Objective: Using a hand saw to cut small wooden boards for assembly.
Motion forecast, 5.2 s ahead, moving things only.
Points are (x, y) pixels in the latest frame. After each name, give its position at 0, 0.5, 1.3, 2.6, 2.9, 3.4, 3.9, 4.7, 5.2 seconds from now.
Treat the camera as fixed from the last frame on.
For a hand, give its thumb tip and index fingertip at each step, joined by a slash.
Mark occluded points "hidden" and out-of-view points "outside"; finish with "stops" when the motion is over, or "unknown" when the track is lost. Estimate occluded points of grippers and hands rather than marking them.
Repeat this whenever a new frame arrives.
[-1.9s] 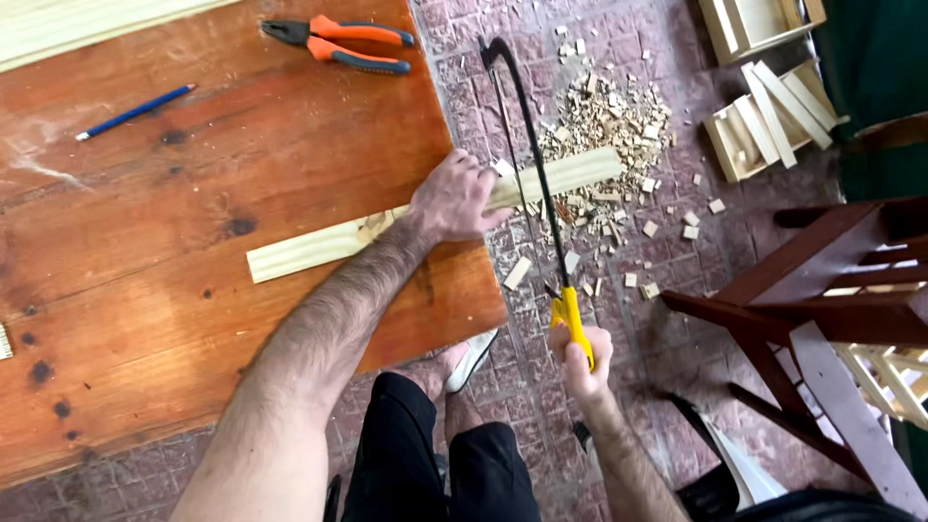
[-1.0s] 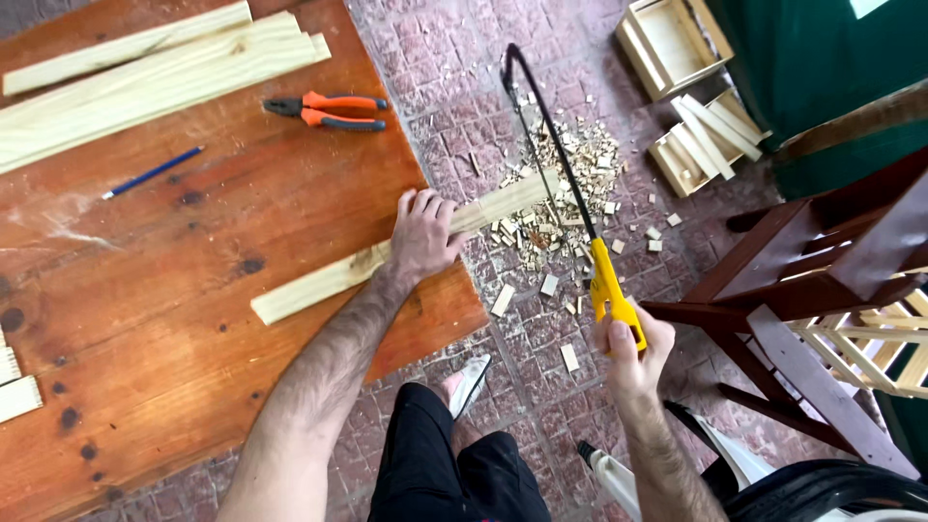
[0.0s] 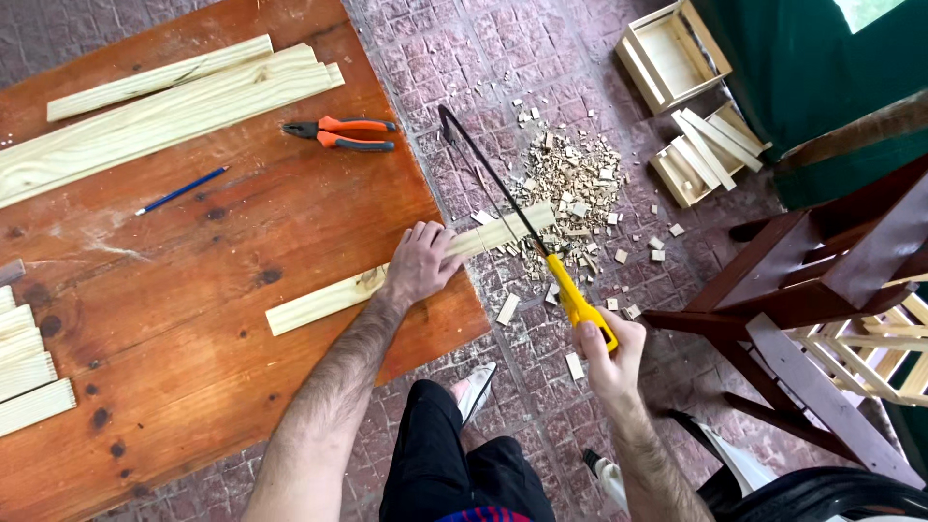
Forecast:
hacksaw with yellow handle: (531, 229) (499, 214) (492, 245) (452, 177) (448, 182) (464, 185) (443, 171) (458, 189) (464, 192)
left hand: (462, 262)/(452, 238) (477, 262)/(457, 236) (476, 263)/(455, 242) (481, 263)/(455, 241) stops
right hand: (584, 322)/(577, 352) (545, 304)/(536, 324) (527, 332)/(529, 364) (483, 197)/(485, 192) (470, 206)/(478, 195) (475, 207)/(488, 203) (466, 207)/(471, 196) (488, 228)/(492, 212) (492, 230)/(496, 220)

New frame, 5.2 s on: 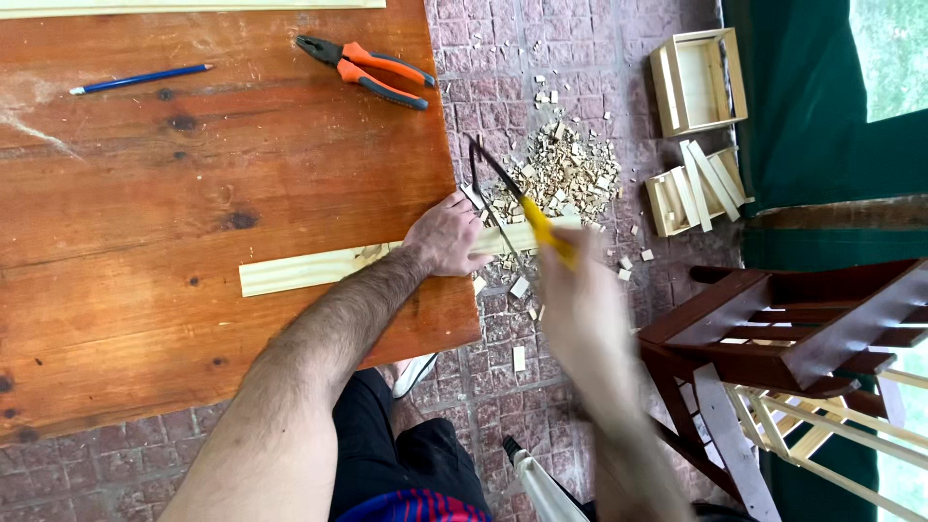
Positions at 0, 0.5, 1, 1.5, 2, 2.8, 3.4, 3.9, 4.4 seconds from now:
hacksaw with yellow handle: (519, 197) (526, 183) (514, 182) (523, 199) (526, 209) (511, 175) (524, 199) (556, 258) (537, 265)
left hand: (489, 259)/(467, 234) (486, 261)/(467, 230) (486, 256)/(466, 227) (490, 260)/(467, 230) (488, 257)/(466, 229) (501, 264)/(486, 238) (494, 267)/(472, 235) (488, 260)/(469, 231) (473, 256)/(463, 241)
right hand: (541, 253)/(545, 240) (553, 224)/(560, 214) (533, 223)/(539, 214) (554, 261)/(560, 243) (547, 253)/(548, 235) (539, 225)/(545, 217) (542, 237)/(547, 223) (578, 321)/(568, 376) (566, 368)/(560, 405)

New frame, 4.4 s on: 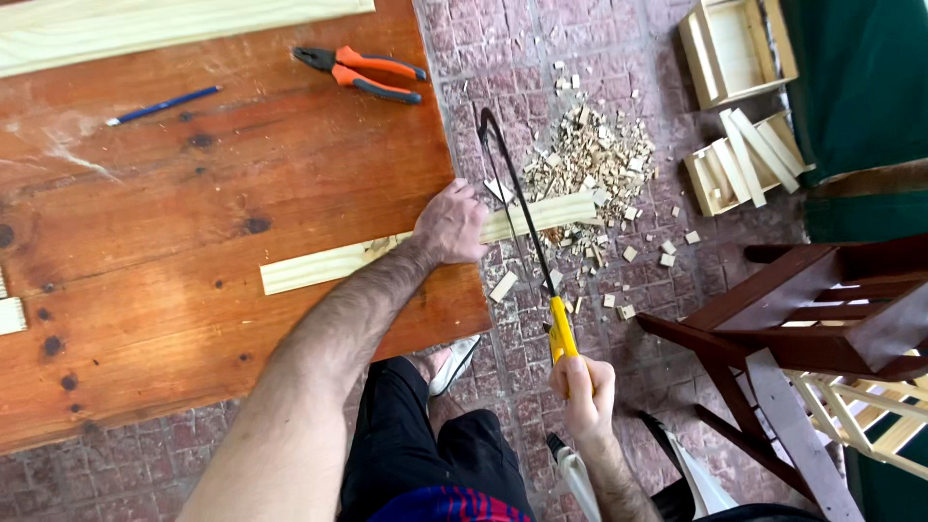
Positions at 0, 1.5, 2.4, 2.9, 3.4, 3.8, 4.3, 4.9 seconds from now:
hacksaw with yellow handle: (538, 249) (525, 178) (516, 158) (545, 231) (547, 249) (535, 246) (552, 240) (594, 228)
left hand: (484, 248)/(473, 234) (486, 237)/(476, 222) (491, 244)/(482, 225) (492, 246)/(480, 224) (490, 238)/(479, 221) (493, 238)/(483, 216) (500, 231)/(482, 219) (503, 238)/(484, 214)
right hand: (573, 353)/(571, 394) (544, 289)/(537, 322) (529, 285)/(524, 308) (550, 343)/(542, 370) (554, 341)/(552, 369) (547, 337)/(541, 368) (556, 324)/(552, 363) (629, 330)/(650, 312)

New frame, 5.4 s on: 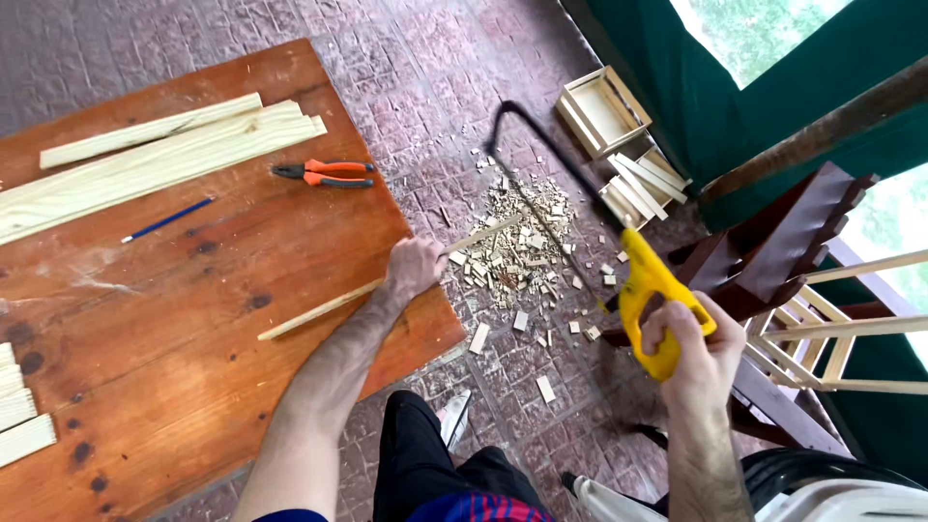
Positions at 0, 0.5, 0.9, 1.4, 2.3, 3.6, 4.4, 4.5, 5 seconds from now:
hacksaw with yellow handle: (616, 226) (629, 256) (606, 269) (589, 266) (526, 260) (425, 194) (419, 208) (426, 220) (427, 209)
pale wooden slat with a knot: (394, 278) (393, 295) (393, 304) (388, 311) (396, 309) (381, 252) (383, 251) stops
left hand: (448, 263)/(438, 253) (438, 281)/(430, 268) (438, 295)/(428, 266) (445, 294)/(435, 278) (441, 295)/(436, 282) (427, 248)/(411, 229) stops
right hand: (669, 297)/(655, 331) (673, 323)/(659, 356) (656, 337)/(644, 372) (639, 332)/(623, 360) (568, 325)/(559, 339) (473, 279)/(466, 296) (466, 289)/(461, 306) (480, 306)/(472, 321) (476, 300)/(467, 313)

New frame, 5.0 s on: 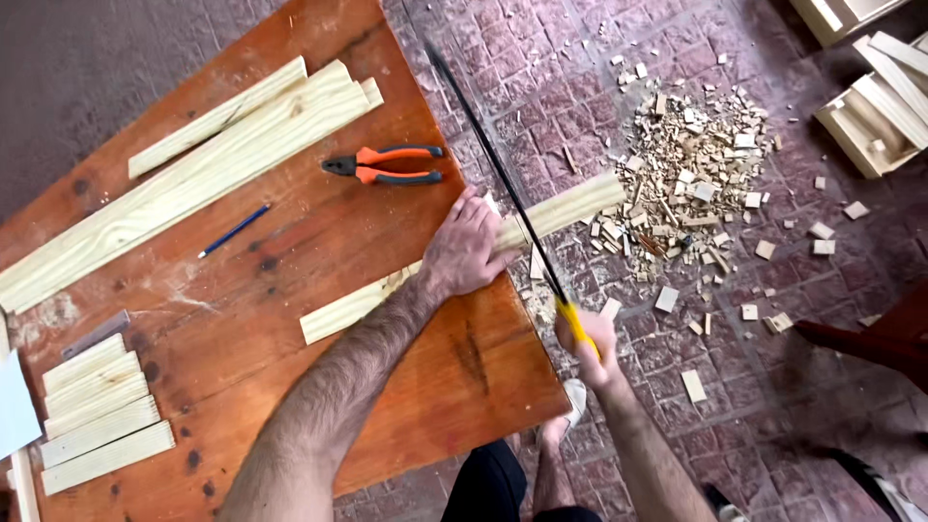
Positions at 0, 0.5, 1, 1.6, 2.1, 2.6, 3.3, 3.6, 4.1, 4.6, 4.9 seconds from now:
hacksaw with yellow handle: (516, 203) (514, 209) (504, 164) (538, 200) (570, 254) (638, 284) (658, 300) (641, 301) (632, 295) (586, 250) (514, 206)
pale wooden slat with a knot: (464, 258) (464, 263) (460, 255) (460, 256) (462, 249) (453, 249) (441, 263) (442, 254) (442, 254) (451, 285) (458, 275)
left hand: (524, 254)/(495, 224) (523, 256)/(498, 227) (523, 249)/(498, 226) (527, 252)/(498, 224) (527, 241)/(497, 216) (521, 236)/(499, 212) (513, 235)/(503, 232) (507, 227)/(503, 218) (510, 223)/(501, 218) (528, 274)/(503, 227) (525, 267)/(503, 237)
right hand: (584, 353)/(572, 358) (573, 354)/(565, 358) (577, 319)/(565, 331) (589, 356)/(577, 368) (632, 390)/(621, 402) (683, 483)/(659, 483) (709, 482)/(687, 477) (692, 473)/(674, 473) (679, 460)/(664, 467) (655, 424)/(637, 431) (595, 356)/(583, 373)

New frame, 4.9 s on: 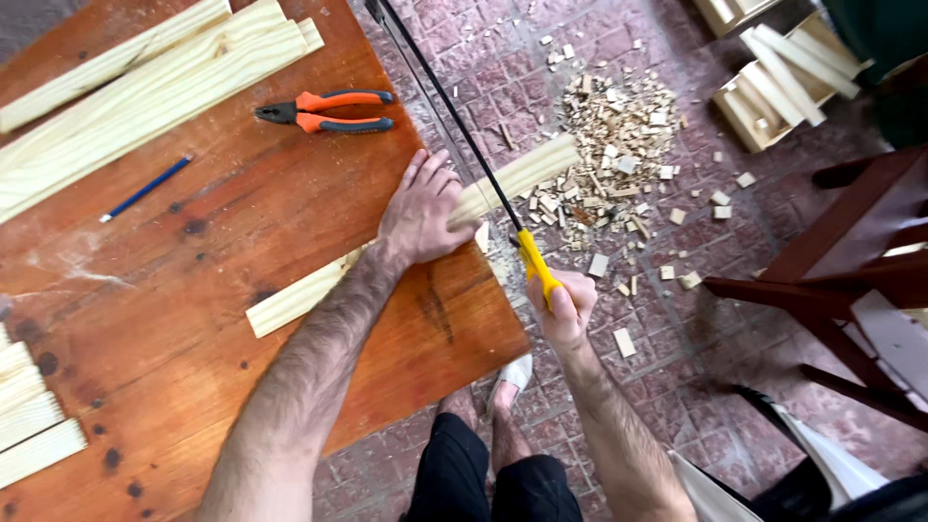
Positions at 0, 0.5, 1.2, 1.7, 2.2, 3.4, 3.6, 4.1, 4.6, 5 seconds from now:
hacksaw with yellow handle: (476, 152) (486, 157) (509, 214) (511, 220) (521, 224) (461, 130) (424, 101) (450, 94) (429, 104) (436, 99)
left hand: (482, 224)/(459, 194) (487, 224)/(457, 198) (487, 223)/(457, 192) (485, 227)/(457, 193) (486, 216)/(457, 193) (497, 211)/(473, 189) stops
right hand: (559, 293)/(545, 315) (552, 292)/(536, 311) (558, 340)/(543, 350) (558, 331)/(549, 346) (598, 339)/(588, 362) (514, 183)/(517, 165) (440, 131)/(451, 115) (424, 120)/(445, 109) (456, 132)/(462, 112) (459, 129)/(467, 109)

